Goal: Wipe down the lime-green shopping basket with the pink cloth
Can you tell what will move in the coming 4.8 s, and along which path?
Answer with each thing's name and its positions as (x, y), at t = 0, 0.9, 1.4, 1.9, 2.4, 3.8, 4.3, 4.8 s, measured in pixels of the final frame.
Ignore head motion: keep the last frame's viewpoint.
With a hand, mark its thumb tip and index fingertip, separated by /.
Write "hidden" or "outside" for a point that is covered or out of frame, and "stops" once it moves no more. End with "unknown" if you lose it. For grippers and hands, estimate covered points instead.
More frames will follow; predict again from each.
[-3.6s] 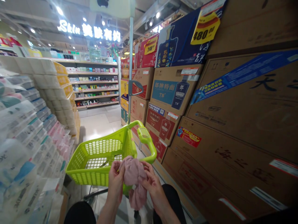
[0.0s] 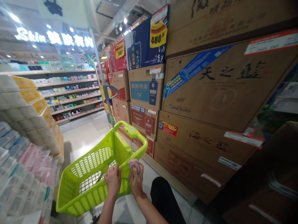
pink cloth: (134, 166) (139, 160) (136, 164) (133, 167) (125, 158) hidden hidden (139, 156)
left hand: (120, 169)/(119, 169) (120, 167)/(119, 166) (120, 166)/(120, 165) (121, 164)/(120, 163) (117, 174)/(117, 166) (117, 180)/(115, 171) (116, 179)/(114, 171) (118, 176)/(115, 166)

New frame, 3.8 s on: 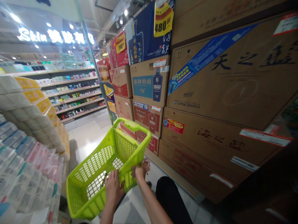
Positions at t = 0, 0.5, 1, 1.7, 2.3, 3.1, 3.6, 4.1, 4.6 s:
pink cloth: hidden hidden (142, 154) (134, 151) (124, 157) (138, 149) (132, 156) (123, 166) (125, 164)
lime-green shopping basket cart: (105, 171) (104, 171) (103, 166) (105, 165) (103, 171) (114, 166) stops
left hand: (121, 178)/(119, 170) (120, 178)/(117, 169) (122, 174)/(119, 164) (121, 175)/(118, 162) (104, 191)/(106, 180) (106, 197)/(106, 197) (112, 194)/(111, 191) (103, 210)/(97, 197) (100, 208)/(98, 195)

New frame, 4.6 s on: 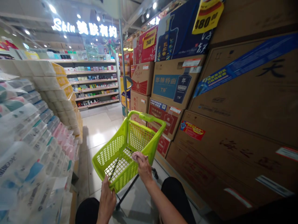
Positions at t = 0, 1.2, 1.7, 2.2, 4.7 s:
pink cloth: (137, 156) (159, 143) (152, 147) (156, 146) (123, 175)
lime-green shopping basket cart: (125, 155) (124, 153) (124, 154) (125, 157) (133, 149)
left hand: (111, 188)/(110, 176) (123, 167)/(125, 167) (123, 165)/(125, 167) (99, 177)/(105, 177) (114, 157)/(124, 165)
right hand: (142, 163)/(135, 155) (154, 149)/(155, 145) (152, 152)/(150, 147) (156, 150)/(154, 144) (125, 175)/(120, 177)

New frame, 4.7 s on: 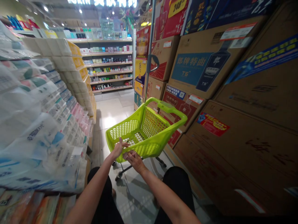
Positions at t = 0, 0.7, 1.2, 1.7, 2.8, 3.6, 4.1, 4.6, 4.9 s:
pink cloth: (128, 155) (135, 138) (141, 139) (142, 137) (147, 134) (164, 132) (160, 139) (143, 140) (139, 136)
lime-green shopping basket cart: (140, 134) (144, 129) (146, 129) (143, 128) (138, 128) (139, 129) (139, 129) (141, 129) (141, 128)
left hand: (120, 137)/(130, 147) (125, 130)/(132, 139) (124, 129)/(130, 136) (121, 128)/(127, 136) (114, 131)/(117, 135) (116, 133)/(118, 137) (115, 134)/(118, 138) (121, 137)/(120, 141) (128, 140)/(126, 144)
right hand: (129, 155)/(125, 156) (136, 144)/(131, 141) (142, 143)/(137, 141) (144, 142)/(140, 138) (150, 139)/(147, 138) (163, 136)/(162, 135) (164, 138)/(161, 135) (146, 142)/(142, 138) (142, 140)/(137, 135)

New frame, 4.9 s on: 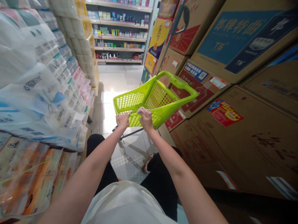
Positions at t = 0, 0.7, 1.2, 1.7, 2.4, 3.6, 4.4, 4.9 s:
pink cloth: (143, 112) (149, 110) (150, 112) (145, 113) (139, 113) (148, 120) (137, 120) (137, 115)
lime-green shopping basket cart: (146, 105) (142, 102) (137, 100) (129, 97) (123, 96) (127, 97) stops
left hand: (130, 114)/(128, 118) (136, 123)/(134, 120) (131, 117)/(129, 118) (124, 118)/(129, 114) (125, 121)/(130, 118) (122, 122)/(129, 117) (126, 122)/(132, 117) (127, 122)/(133, 115)
right hand: (145, 116)/(140, 111) (152, 115)/(148, 111) (151, 119)/(145, 116) unknown

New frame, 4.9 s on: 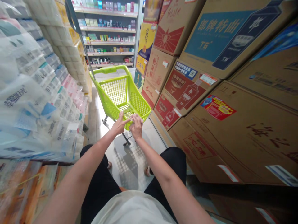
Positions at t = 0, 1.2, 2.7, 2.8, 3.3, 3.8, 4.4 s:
pink cloth: (134, 118) (150, 119) (151, 115) (159, 115) (155, 115) (157, 115) (141, 109)
lime-green shopping basket cart: (123, 101) (124, 104) (126, 106) (127, 107) (125, 107) (125, 107) (130, 106)
left hand: (123, 126)/(129, 119) (124, 119)/(131, 110) (120, 117)/(129, 109) (119, 116)/(127, 108) (119, 118)/(126, 110) stops
right hand: (135, 121)/(134, 115) (146, 124)/(147, 115) (151, 119)/(150, 112) (156, 119)/(155, 112) (148, 119)/(149, 113) (155, 119)/(154, 111) (140, 115)/(140, 108)

